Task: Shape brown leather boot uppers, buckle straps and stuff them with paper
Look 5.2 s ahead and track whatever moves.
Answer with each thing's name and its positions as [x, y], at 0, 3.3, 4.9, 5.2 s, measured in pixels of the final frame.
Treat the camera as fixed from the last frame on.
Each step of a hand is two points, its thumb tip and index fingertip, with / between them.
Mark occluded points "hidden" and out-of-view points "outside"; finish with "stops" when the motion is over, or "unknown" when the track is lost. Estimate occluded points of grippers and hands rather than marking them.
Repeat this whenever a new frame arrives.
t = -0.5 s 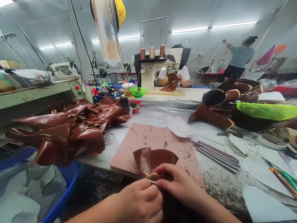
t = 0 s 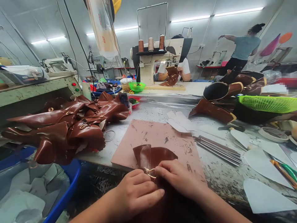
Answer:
brown leather boot upper with gold buckle: [155, 168] [148, 120] stops
white paper insert: hidden [176, 123] hidden [197, 109]
left hand: [156, 194]/[159, 195] [190, 151]/[189, 143] [192, 130]/[190, 126] [189, 118]/[192, 124]
right hand: [155, 169]/[157, 178] [190, 129]/[186, 127] [162, 120]/[161, 121] [194, 118]/[184, 114]

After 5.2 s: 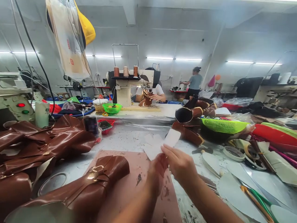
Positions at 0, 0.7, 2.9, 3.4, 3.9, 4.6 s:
brown leather boot upper with gold buckle: [84, 189] [84, 189] [118, 183] [130, 173] [131, 174] [132, 171]
white paper insert: [171, 141] outside outside [132, 195] [130, 199] [133, 195]
left hand: [163, 152]/[169, 157] outside outside/[139, 207] outside/[139, 199] outside/[137, 222] outside/[136, 216]
right hand: [168, 153]/[158, 147] [155, 221]/[155, 222] outside/[112, 219] unknown

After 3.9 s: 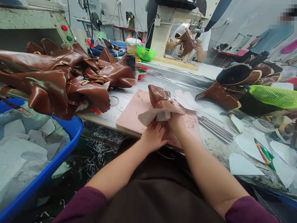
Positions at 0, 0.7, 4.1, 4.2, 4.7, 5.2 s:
brown leather boot upper with gold buckle: [160, 107] [159, 106] [178, 106] [178, 106] [177, 107] [145, 100]
left hand: [169, 141]/[164, 128] [168, 135]/[164, 126] [172, 121]/[172, 117] [170, 121]/[169, 117] [167, 122]/[166, 118] [169, 105]/[166, 103]
right hand: [169, 111]/[167, 104] [168, 114]/[165, 107] [170, 116]/[169, 113] unknown

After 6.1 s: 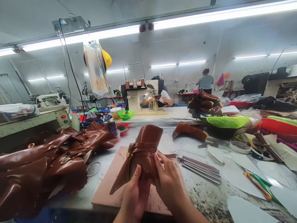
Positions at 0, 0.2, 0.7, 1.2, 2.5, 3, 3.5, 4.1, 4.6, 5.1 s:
brown leather boot upper with gold buckle: [142, 156] [146, 159] [145, 160] [152, 158] [143, 168] [155, 171] [149, 170] [141, 164] [138, 170] [138, 170]
narrow brown strip: hidden hidden hidden hidden hidden hidden [194, 163] [169, 176] [160, 185] [135, 193]
left hand: [143, 166]/[146, 158] [148, 169]/[150, 162] [147, 171]/[153, 162] [149, 172]/[161, 169] unknown
right hand: [158, 170]/[155, 154] [159, 173]/[157, 159] [160, 172]/[157, 164] [161, 180]/[154, 179] [155, 165]/[152, 168] [169, 170]/[163, 165] [180, 156]/[178, 157] [170, 174]/[169, 172] [150, 192]/[149, 197] [166, 176]/[166, 178]

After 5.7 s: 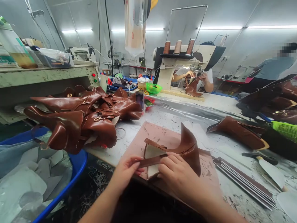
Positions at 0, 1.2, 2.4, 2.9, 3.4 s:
brown leather boot upper with gold buckle: [175, 155] [176, 162] [178, 164] [180, 163] [184, 164]
narrow brown strip: [153, 161] [158, 174] [173, 177] hidden hidden
left hand: [143, 163]/[142, 159] [154, 181]/[156, 172] [172, 190]/[174, 191] [183, 196]/[182, 191] [193, 195]/[195, 190]
right hand: [160, 171]/[159, 173] [164, 176]/[171, 181] [185, 177]/[187, 181] [192, 178]/[191, 183] [202, 179]/[197, 171]

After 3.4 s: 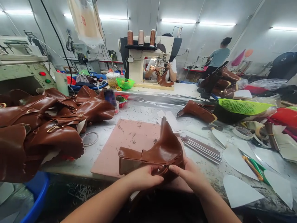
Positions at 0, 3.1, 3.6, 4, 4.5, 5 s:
brown leather boot upper with gold buckle: [157, 155] [156, 142] stops
black boot lining with tan edge: hidden [246, 221] outside outside outside [238, 192]
right hand: [168, 165]/[166, 158] outside outside outside unknown

